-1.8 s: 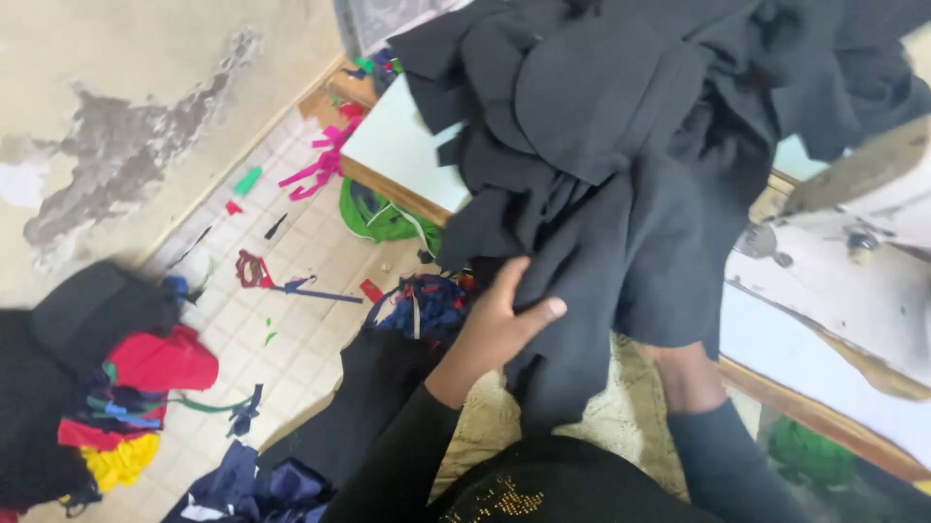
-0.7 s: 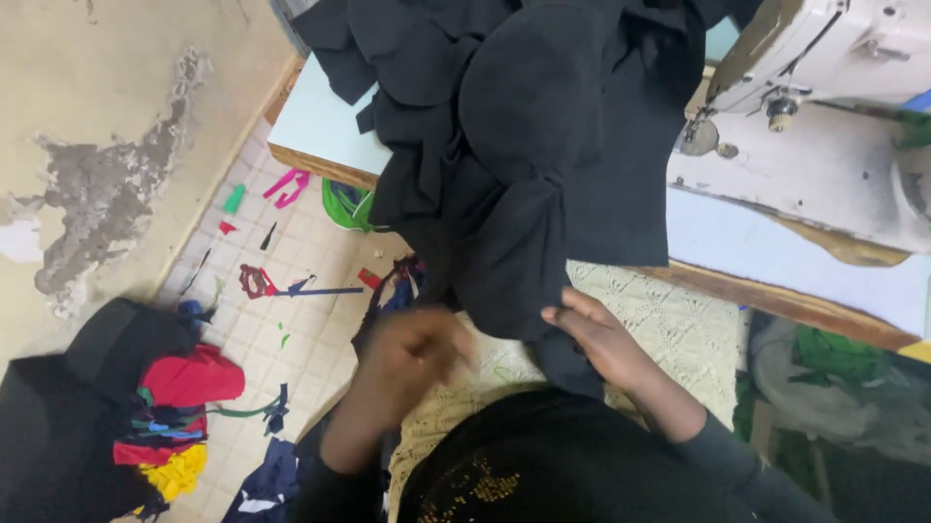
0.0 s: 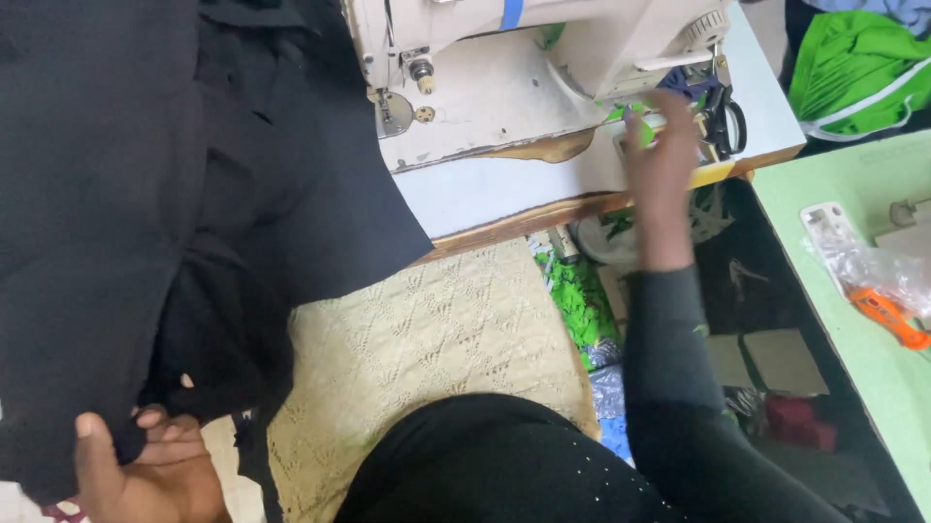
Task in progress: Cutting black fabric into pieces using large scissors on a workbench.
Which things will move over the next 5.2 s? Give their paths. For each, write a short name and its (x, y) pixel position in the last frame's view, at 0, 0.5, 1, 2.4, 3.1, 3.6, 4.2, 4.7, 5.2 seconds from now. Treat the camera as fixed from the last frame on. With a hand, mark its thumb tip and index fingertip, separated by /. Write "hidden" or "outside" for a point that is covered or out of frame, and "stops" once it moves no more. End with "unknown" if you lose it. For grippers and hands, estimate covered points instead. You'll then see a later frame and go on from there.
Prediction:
large black-handled scissors: (720, 119) hidden hidden (223, 477) (211, 480) (245, 448) (238, 413) (190, 486) outside
black fabric: (182, 211) (169, 212) (95, 279) (41, 281) (112, 232) (163, 200) (80, 211) (3, 277) outside
left hand: (84, 428)/(122, 427) (200, 367)/(150, 341) (66, 369)/(91, 371) (16, 482)/(84, 491) (114, 490)/(70, 513) (143, 296)/(180, 237) outside outside outside

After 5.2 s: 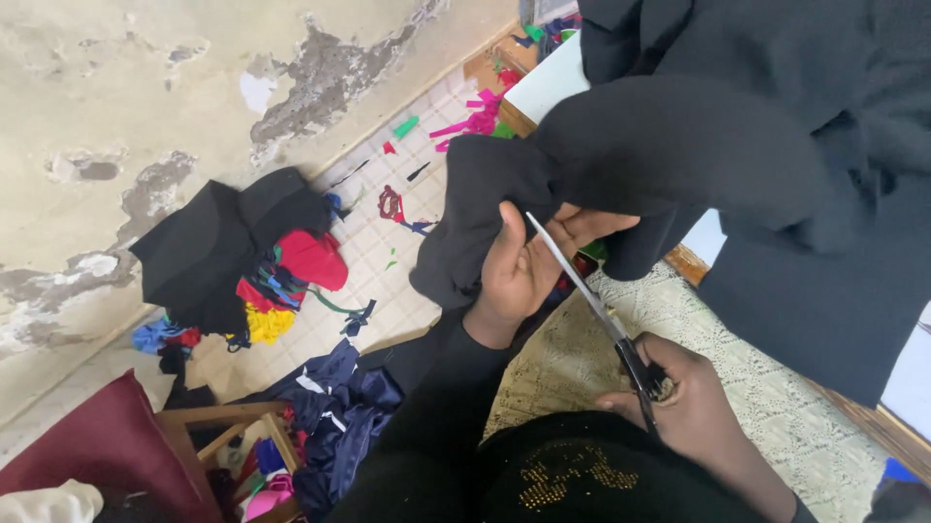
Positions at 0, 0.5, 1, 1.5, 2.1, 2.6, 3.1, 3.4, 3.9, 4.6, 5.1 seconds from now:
large black-handled scissors: (608, 325) (613, 333) (628, 328) (635, 330) (615, 328) (608, 327) (630, 332) (635, 327) (630, 332) (636, 322) (634, 324)
black fabric: (713, 145) (710, 141) (689, 134) (721, 134) (734, 149) (736, 137) (751, 136) (757, 152) (752, 161) (758, 142) (756, 138)
left hand: (511, 208)/(604, 198) (525, 173)/(563, 145) (525, 190)/(621, 218) (553, 212)/(643, 214) (620, 232)/(635, 225) (547, 165)/(578, 164) (482, 170)/(558, 170) (550, 191)/(640, 218) (540, 190)/(615, 196) (542, 214)/(625, 189) (557, 230)/(623, 188)
right hand: (596, 398)/(635, 388) (610, 415)/(637, 403) (623, 411)/(631, 393) (619, 393)/(669, 409) (608, 397)/(650, 397) (600, 405)/(656, 401) (615, 397)/(636, 392) (620, 403)/(638, 393) (619, 389)/(674, 408) (623, 406)/(634, 389) (615, 399)/(636, 389)

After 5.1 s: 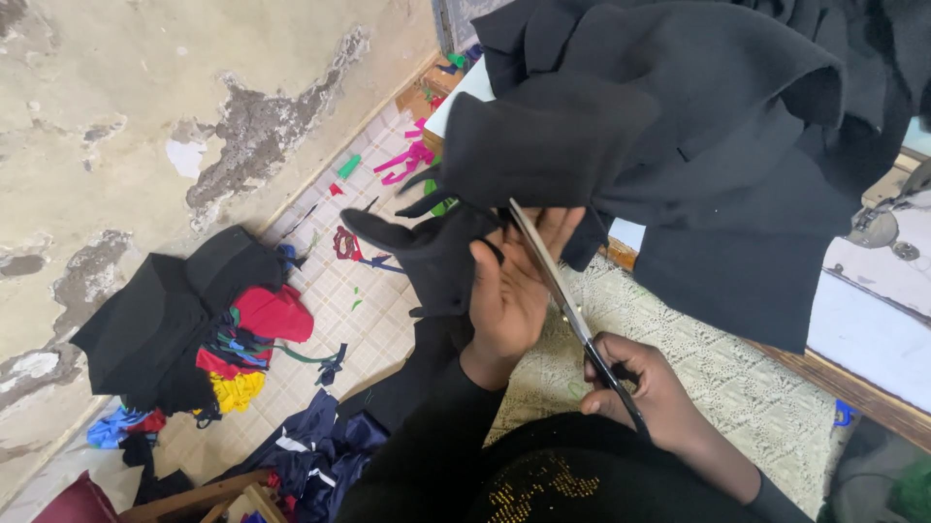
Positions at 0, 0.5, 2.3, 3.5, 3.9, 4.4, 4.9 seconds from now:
large black-handled scissors: (577, 323) (579, 322) (561, 341) (575, 309) (510, 331) (547, 316) (551, 325)
black fabric: (633, 138) (629, 138) (602, 164) (553, 146) (567, 164) (592, 170) (550, 169)
left hand: (481, 249)/(533, 200) (477, 250)/(516, 193) (331, 190)/(354, 151) (279, 230)/(300, 207) (344, 244)/(434, 219) (427, 253)/(523, 231) (301, 244)/(285, 178)
right hand: (572, 398)/(591, 384) (574, 388)/(607, 393) (576, 413)/(627, 401) (595, 391)/(614, 379) (531, 411)/(553, 393) (546, 387)/(603, 376) (558, 406)/(595, 394)

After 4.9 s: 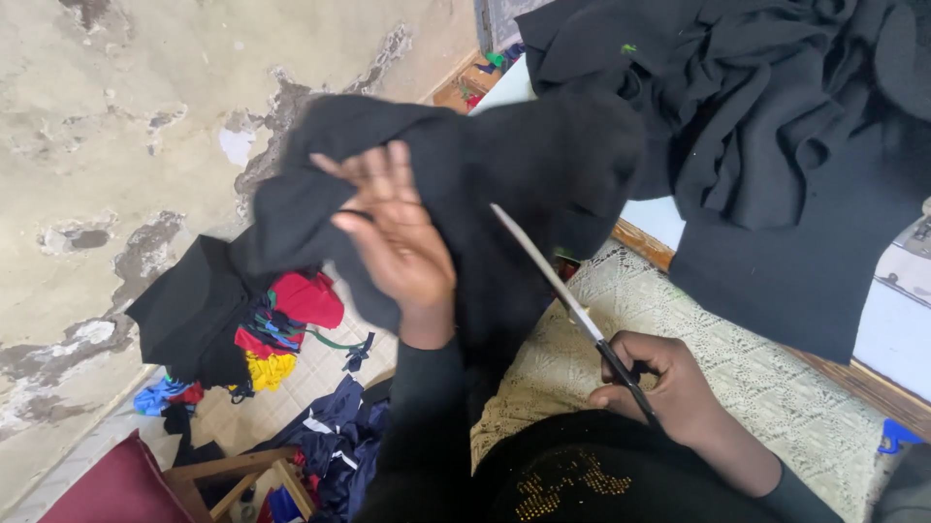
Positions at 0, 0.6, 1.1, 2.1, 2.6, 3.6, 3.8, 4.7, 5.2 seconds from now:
large black-handled scissors: (580, 317) (563, 317) (581, 307) (535, 331) (533, 320) (569, 311) (567, 309) (575, 306) (580, 300)
black fabric: (589, 160) (599, 150) (619, 158) (633, 177) (635, 157) (647, 146) (646, 147) (636, 147) (635, 143)
left hand: (347, 222)/(336, 161) (416, 228)/(411, 181) (479, 239)/(474, 183) (529, 273)/(529, 263) (459, 210)/(495, 202) (482, 218)/(516, 176) (491, 230)/(520, 177) (480, 190)/(503, 190) (496, 187)/(522, 200)
right hand: (584, 396)/(622, 388) (580, 402)/(587, 386) (576, 379)/(612, 382) (548, 394)/(591, 376) (547, 392)/(591, 370) (586, 383)/(595, 377) (576, 379)/(597, 375) (580, 375)/(596, 374) (581, 357)/(609, 368)

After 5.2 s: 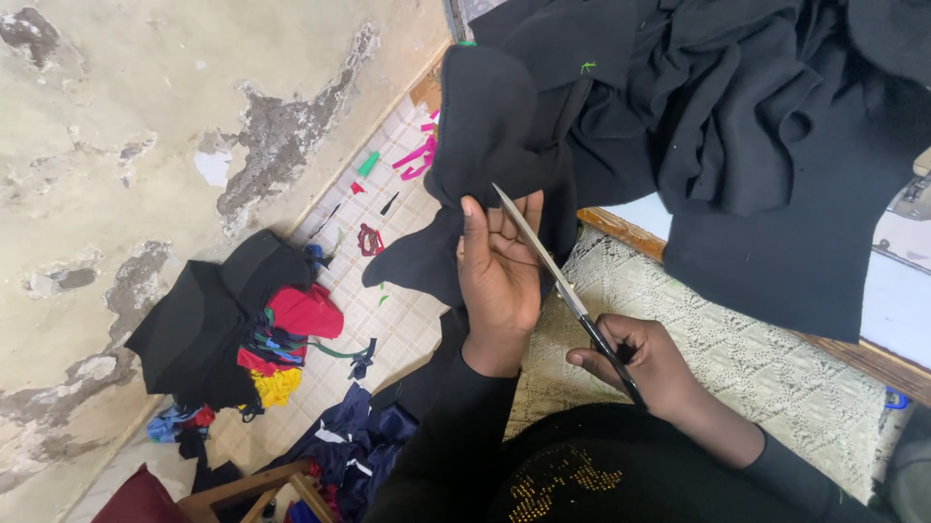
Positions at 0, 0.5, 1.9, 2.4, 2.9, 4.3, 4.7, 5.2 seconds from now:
large black-handled scissors: (569, 298) (562, 303) (646, 265) (684, 259) (676, 262) (590, 309) (606, 300) (601, 296)
black fabric: (604, 138) (630, 140) hidden (641, 147) (595, 140) (646, 141) (668, 136) (669, 136)
left hand: (466, 197)/(493, 209) (451, 219)/(473, 204) unknown
right hand: (575, 356)/(604, 364) (569, 369)/(579, 374) (625, 332)/(647, 338) (655, 334)/(653, 340) (650, 332)/(646, 341) (592, 382)/(613, 377) (604, 382)/(608, 370) (593, 364)/(612, 370)

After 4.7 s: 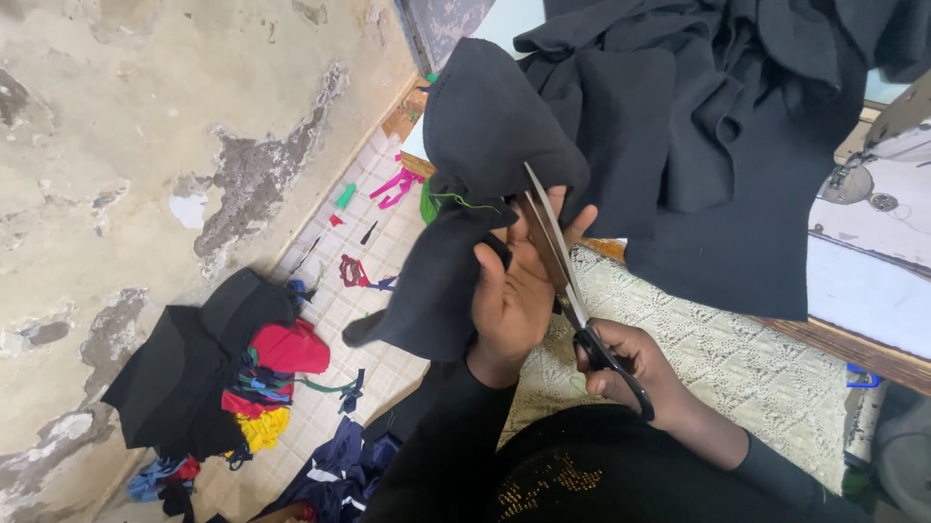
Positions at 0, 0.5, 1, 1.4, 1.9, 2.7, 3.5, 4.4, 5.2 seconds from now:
large black-handled scissors: (572, 302) (569, 299) (543, 312) (494, 363) (495, 348) (519, 323) (719, 223) (534, 325) (540, 316)
black fabric: (604, 145) (607, 145) (595, 156) (575, 171) (580, 157) (545, 155) (562, 190) (576, 167) (575, 167)
left hand: (483, 253)/(515, 207) (483, 255)/(509, 202) (487, 263)/(483, 252) (449, 304)/(460, 321) (414, 246)/(458, 249) (285, 267)/(297, 227) (284, 271)/(304, 263) (418, 255)/(488, 238) (401, 251)/(485, 217)
right hand: (576, 380)/(581, 370) (568, 365)/(587, 370) (558, 385)/(571, 381) (537, 409)/(557, 391) (529, 405)/(564, 380) (548, 382)/(578, 373) (632, 301)/(654, 302) (567, 416)/(580, 396) (560, 377)/(605, 377)

